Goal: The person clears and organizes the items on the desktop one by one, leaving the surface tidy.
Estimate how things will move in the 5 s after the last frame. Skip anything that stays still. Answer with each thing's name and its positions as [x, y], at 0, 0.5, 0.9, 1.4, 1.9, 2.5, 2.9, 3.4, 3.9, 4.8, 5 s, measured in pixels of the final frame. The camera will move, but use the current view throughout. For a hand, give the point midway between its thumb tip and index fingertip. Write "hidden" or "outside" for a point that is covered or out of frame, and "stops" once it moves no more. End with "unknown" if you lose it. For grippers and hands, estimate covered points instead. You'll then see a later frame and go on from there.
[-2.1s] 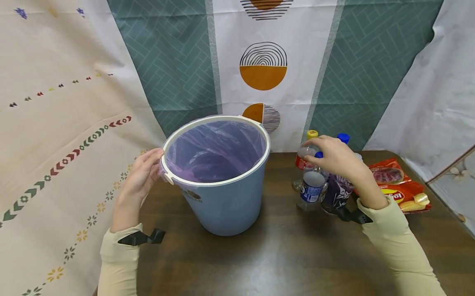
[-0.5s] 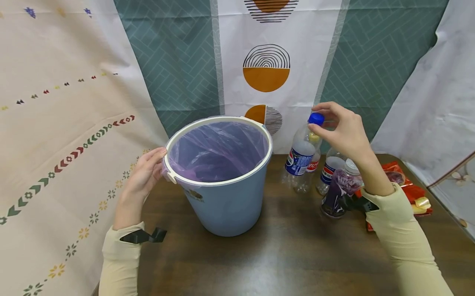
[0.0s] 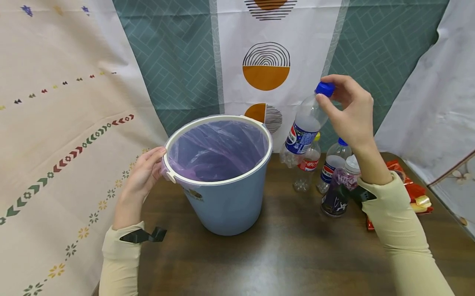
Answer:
clear Pepsi bottle with blue cap: [305, 128] [306, 107] [307, 87] [266, 118] [252, 144] [222, 173] stops
right hand: [319, 88] [335, 65] [350, 56] [294, 87] [261, 112] [260, 122] [268, 127] [286, 128] [304, 132] [308, 137] [306, 137]

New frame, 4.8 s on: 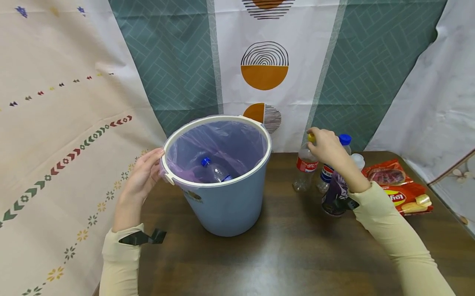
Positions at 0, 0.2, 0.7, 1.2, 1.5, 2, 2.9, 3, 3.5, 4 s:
clear Coca-Cola bottle with yellow cap: [307, 164] [306, 164] [303, 156] [299, 149] [301, 141] [304, 132] [308, 114] [309, 111] [316, 91] [285, 104]
right hand: [307, 137] [305, 137] [304, 128] [305, 116] [309, 105] [314, 91] [324, 58] [328, 53] [360, 25] [319, 48]

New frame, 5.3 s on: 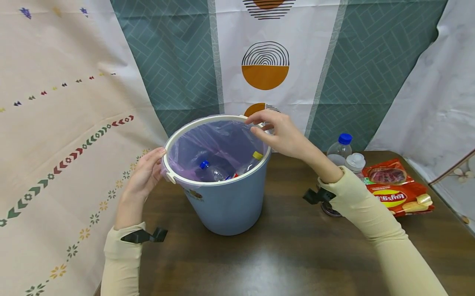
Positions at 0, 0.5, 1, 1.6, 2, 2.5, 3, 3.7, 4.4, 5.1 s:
purple drink bottle with white cap: [351, 172] [351, 172] [351, 172] [351, 172] [344, 188] [339, 189] [335, 184] [329, 175] [318, 162] [312, 145]
right hand: [247, 126] [265, 126] [299, 130] [350, 142] [349, 164] [339, 175] [335, 169] [330, 160] [322, 144] [319, 123]

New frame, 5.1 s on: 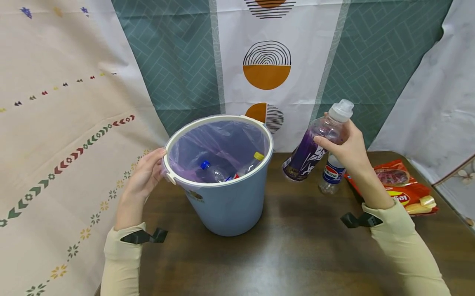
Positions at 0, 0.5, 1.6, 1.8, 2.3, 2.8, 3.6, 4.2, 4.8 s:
purple drink bottle with white cap: [314, 146] [317, 133] [329, 100] [323, 98] [295, 107] [264, 136] [237, 172] hidden hidden
right hand: [321, 124] [325, 111] [341, 75] [332, 78] [306, 93] [273, 113] [255, 122] [272, 127] [302, 122]

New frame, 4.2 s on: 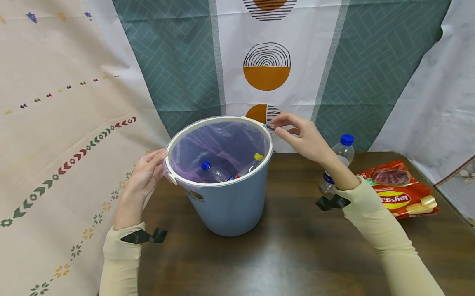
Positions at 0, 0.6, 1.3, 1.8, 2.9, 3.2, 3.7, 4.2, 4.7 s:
clear Pepsi bottle with blue cap: [338, 160] [338, 160] [338, 160] [338, 160] [339, 167] [339, 168] [335, 165] [329, 159] [321, 151]
right hand: [272, 127] [302, 123] [332, 126] [343, 129] [340, 149] [340, 152] [338, 148] [333, 142] [330, 132]

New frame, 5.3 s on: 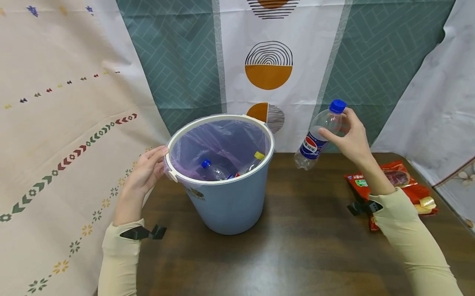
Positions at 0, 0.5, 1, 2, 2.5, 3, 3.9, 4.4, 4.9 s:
clear Pepsi bottle with blue cap: [318, 137] [316, 125] [316, 113] [279, 106] [255, 140] [243, 155] [244, 158] [244, 146] [230, 151]
right hand: [324, 119] [323, 103] [324, 84] [301, 84] [260, 113] [245, 130] [249, 130] [261, 108] [246, 125]

